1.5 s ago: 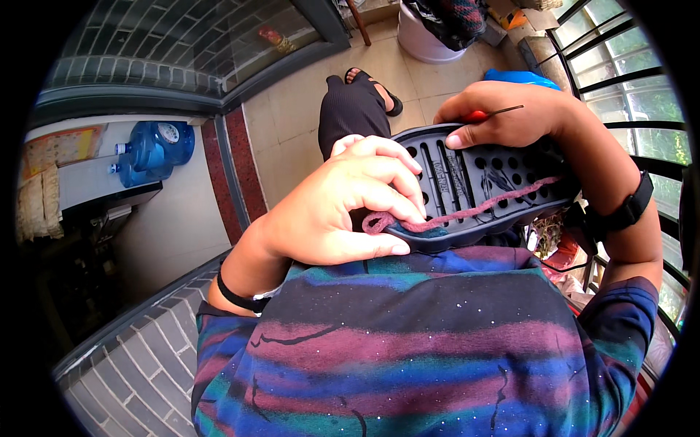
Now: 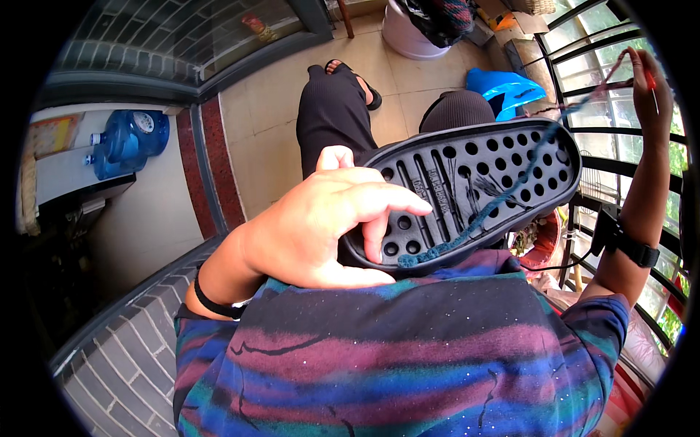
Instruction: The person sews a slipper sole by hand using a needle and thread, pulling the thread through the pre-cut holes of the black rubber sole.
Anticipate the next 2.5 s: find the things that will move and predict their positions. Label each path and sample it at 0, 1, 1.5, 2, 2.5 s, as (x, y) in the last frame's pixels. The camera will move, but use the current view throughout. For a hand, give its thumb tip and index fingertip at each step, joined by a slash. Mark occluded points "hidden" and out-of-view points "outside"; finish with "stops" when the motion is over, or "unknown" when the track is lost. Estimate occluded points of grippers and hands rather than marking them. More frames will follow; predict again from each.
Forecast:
black rubber slipper sole: (459, 194) (447, 175) (442, 155) (437, 148) (439, 148)
red-handled hook needle: (650, 80) (489, 218) (481, 213) (521, 168) (516, 176)
teal and purple yarn: (523, 180) (434, 203) (428, 195) (449, 159) (452, 154)
left hand: (385, 281)/(426, 210) (397, 239)/(413, 193) (408, 212)/(411, 180) (385, 191)/(397, 184) (403, 194)/(410, 182)
right hand: (633, 52)/(630, 47) (447, 227)/(452, 203) (438, 213)/(443, 192) (486, 165)/(467, 152) (480, 201)/(471, 187)

